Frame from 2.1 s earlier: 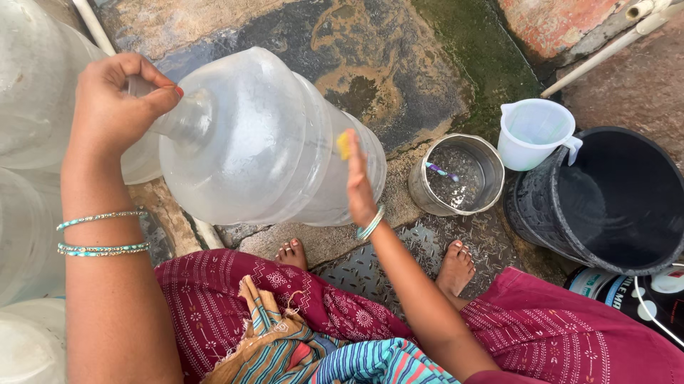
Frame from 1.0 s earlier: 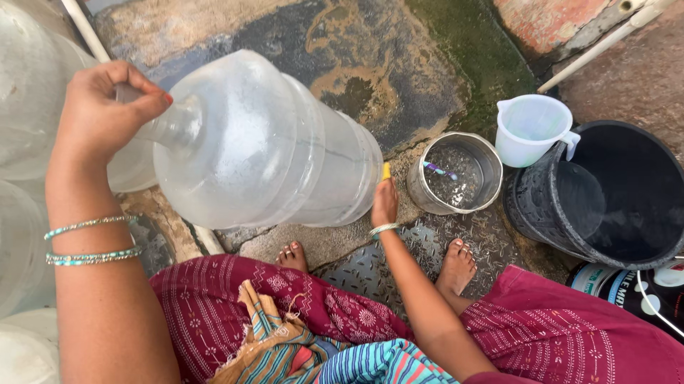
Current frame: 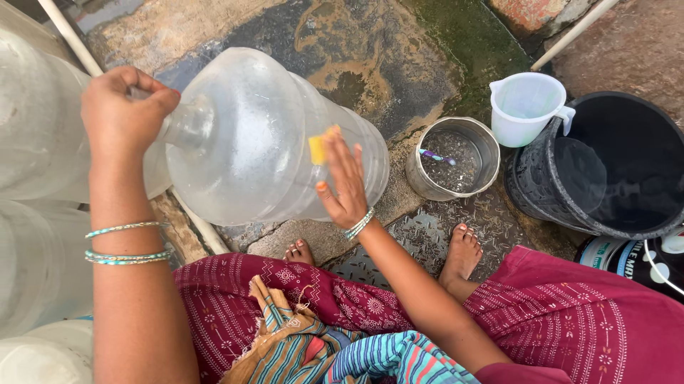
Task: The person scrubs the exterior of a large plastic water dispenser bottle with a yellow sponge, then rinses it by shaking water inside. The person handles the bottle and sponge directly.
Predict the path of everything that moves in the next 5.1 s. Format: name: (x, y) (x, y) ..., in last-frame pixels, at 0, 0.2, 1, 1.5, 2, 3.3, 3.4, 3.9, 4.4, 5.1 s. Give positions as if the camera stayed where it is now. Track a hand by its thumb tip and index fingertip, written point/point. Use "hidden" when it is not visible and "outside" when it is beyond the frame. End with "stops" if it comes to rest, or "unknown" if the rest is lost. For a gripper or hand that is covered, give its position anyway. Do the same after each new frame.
large clear plastic water bottle: (273, 143) (272, 146) (263, 145) (264, 146) (260, 143) (256, 133) (255, 140) (258, 137) (270, 143) (272, 138)
yellow sponge: (320, 148) (367, 160) (383, 149) (392, 142) (312, 149) (290, 172) (276, 104) (246, 199) (240, 51) (237, 41)
left hand: (170, 97)/(157, 97) (174, 97)/(160, 95) (166, 97)/(154, 96) (167, 98)/(154, 96) (173, 101)/(158, 96) (189, 90)/(159, 81) (191, 92)/(162, 83) (185, 90)/(154, 84) (199, 86)/(172, 81) (190, 86)/(165, 85)
right hand: (325, 180)/(329, 150) (367, 166)/(370, 157) (452, 155)/(455, 158) (397, 135)/(397, 132) (304, 181)/(311, 140) (290, 229)/(275, 183) (282, 167)/(272, 115) (256, 262)/(231, 216) (256, 51)/(250, 46) (242, 54)/(256, 51)

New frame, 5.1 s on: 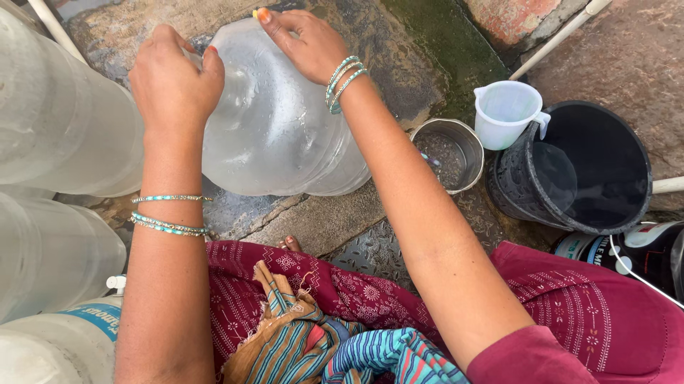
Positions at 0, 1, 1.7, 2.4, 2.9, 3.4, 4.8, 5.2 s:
large clear plastic water bottle: (285, 112) (301, 107) (296, 105) (293, 107) (289, 105) (291, 104) (290, 102) (292, 95)
yellow sponge: (258, 14) (337, 132) (349, 113) (343, 116) (339, 118) hidden (365, 112) (332, 67)
left hand: (208, 55)/(184, 51) (203, 55)/(185, 55) (191, 58)/(174, 58) (181, 61)/(169, 62) (174, 66)/(159, 63) (173, 60)/(158, 57) (191, 68)/(155, 64) (203, 64)/(172, 54)
right hand: (265, 24)/(272, 27) (322, 187)/(326, 134) (359, 178)/(344, 131) (413, 143)/(377, 148) (344, 172)/(341, 123) (421, 125)/(378, 137) (352, 146)/(359, 109) (343, 119)/(336, 71)

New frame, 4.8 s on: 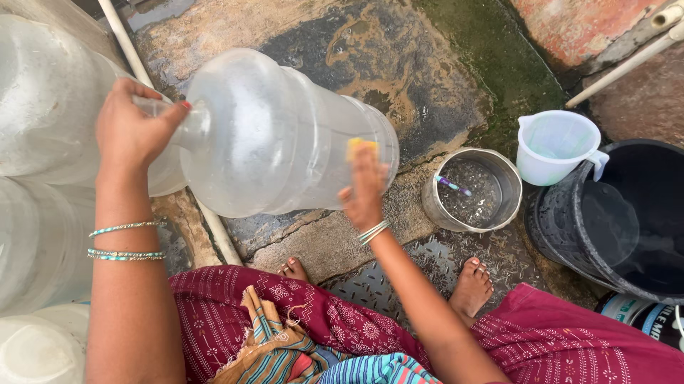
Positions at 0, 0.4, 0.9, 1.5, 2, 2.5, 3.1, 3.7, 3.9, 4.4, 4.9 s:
large clear plastic water bottle: (283, 138) (281, 133) (277, 132) (256, 134) (253, 152) (262, 162) (267, 152) (283, 148) (286, 143) (294, 145) (297, 148)
yellow sponge: (361, 150) (321, 108) (302, 85) (293, 90) (296, 122) (256, 135) (270, 173) (318, 155) (383, 144) (346, 137) (342, 148)
left hand: (182, 107)/(149, 103) (190, 105)/(161, 96) (189, 106)/(162, 98) (197, 109)/(160, 73) (210, 115)/(190, 107) (203, 103)/(191, 103) (191, 108)/(183, 104) (195, 118)/(189, 119) (184, 114)/(178, 115) (184, 115)/(178, 122) (187, 124)/(173, 128)
right hand: (341, 187)/(358, 146) (326, 163)/(330, 110) (319, 122)/(309, 84) (313, 136)/(306, 86) (283, 179)/(288, 128) (243, 191)/(242, 137) (256, 232)/(251, 184) (313, 216)/(324, 161) (370, 168)/(385, 142) (345, 184)/(354, 139) (444, 151)/(396, 155)

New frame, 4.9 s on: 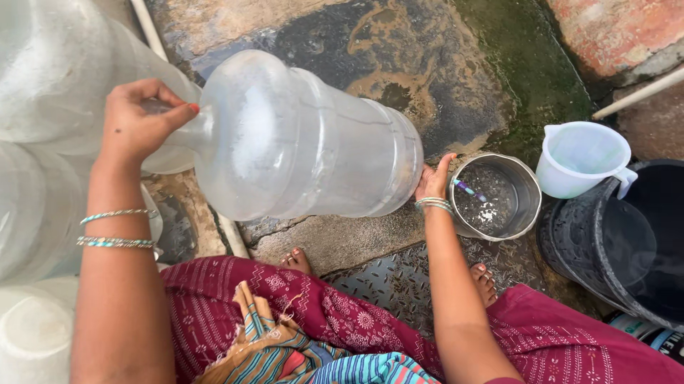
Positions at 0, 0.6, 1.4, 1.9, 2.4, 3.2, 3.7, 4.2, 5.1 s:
large clear plastic water bottle: (302, 141) (301, 132) (303, 140) (301, 135) (300, 127) (283, 133) (282, 135) (279, 138) (261, 144)
yellow sponge: (349, 145) (342, 159) (422, 156) (332, 155) (354, 140) (335, 120) (314, 93) (303, 93) (240, 198)
left hand: (190, 108)/(176, 111) (190, 100)/(176, 104) (188, 102)/(169, 112) (185, 98)/(162, 115) (207, 95)/(181, 86) (197, 90)/(176, 84) (200, 89)/(179, 84) (207, 97)/(186, 88) (206, 96)/(181, 86)
right hand: (456, 154)/(407, 154) (320, 202)/(345, 155) (451, 166)/(419, 152) (331, 199)/(338, 154) (337, 186)/(355, 145) (337, 153)/(343, 113) (324, 134)/(328, 89) (299, 146)/(318, 86) (219, 251)/(217, 199)

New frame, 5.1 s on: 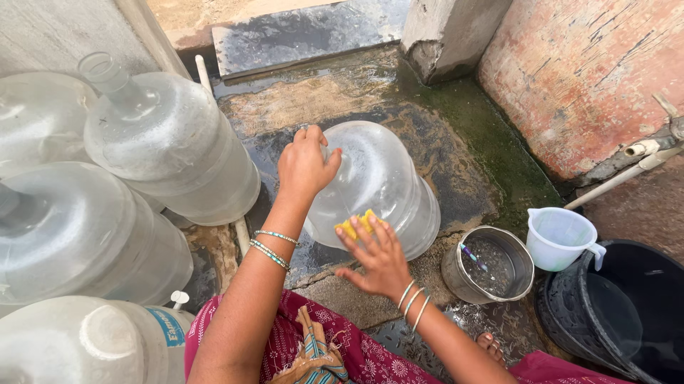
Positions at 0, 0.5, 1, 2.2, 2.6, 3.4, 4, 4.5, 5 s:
yellow sponge: (356, 224) (352, 199) (426, 192) (444, 208) (444, 209) (445, 212) (431, 203) (416, 193) (426, 198)
left hand: (336, 151)/(320, 143) (344, 151)/(335, 146) (341, 149)/(333, 145) (312, 158)/(300, 155) (313, 160)/(299, 156) (310, 159)/(296, 157) (314, 152)/(295, 155) (310, 156)/(289, 155) (314, 163)/(286, 138)
right hand: (333, 267)/(338, 224) (318, 254)/(338, 196) (419, 216)/(426, 188) (432, 222)/(445, 206) (470, 236)/(433, 230) (433, 223)/(444, 210) (476, 236)/(435, 225) (408, 233)/(412, 199) (413, 224)/(420, 199)

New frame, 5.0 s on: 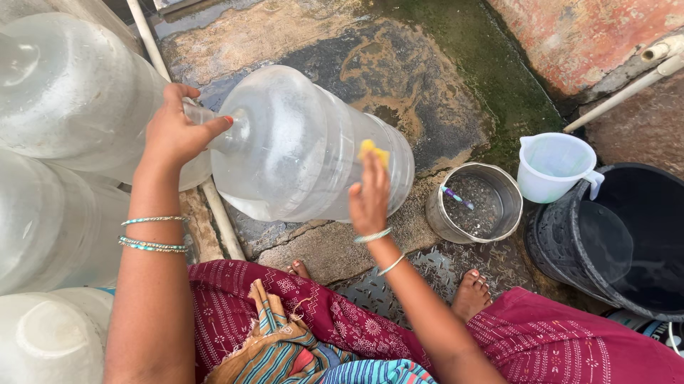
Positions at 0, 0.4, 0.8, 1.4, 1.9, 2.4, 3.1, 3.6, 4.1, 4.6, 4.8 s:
large clear plastic water bottle: (307, 147) (303, 148) (297, 149) (284, 156) (290, 158) (287, 161) (294, 168) (301, 156) (316, 153) stops
yellow sponge: (373, 153) (339, 106) (334, 165) (303, 166) (320, 149) (329, 186) (276, 189) (364, 173) (407, 161) (408, 171) (417, 166)
left hand: (227, 127)/(190, 98) (231, 129)/(200, 105) (227, 119)/(193, 103) (231, 116)/(200, 102) (230, 117)/(199, 106) (237, 117)/(207, 105) (261, 124)/(240, 108) (251, 122)/(224, 113) (246, 127)/(225, 117) (243, 127)/(222, 118) (241, 129)/(223, 120)
right hand: (356, 186)/(368, 154) (371, 123)/(344, 108) (314, 212)/(327, 166) (297, 216)/(303, 166) (310, 203)/(326, 150) (300, 239)/(333, 185) (246, 257)/(259, 185) (334, 231)/(361, 173) (393, 176)/(405, 150) (391, 190)/(409, 165) (419, 179)/(420, 162)

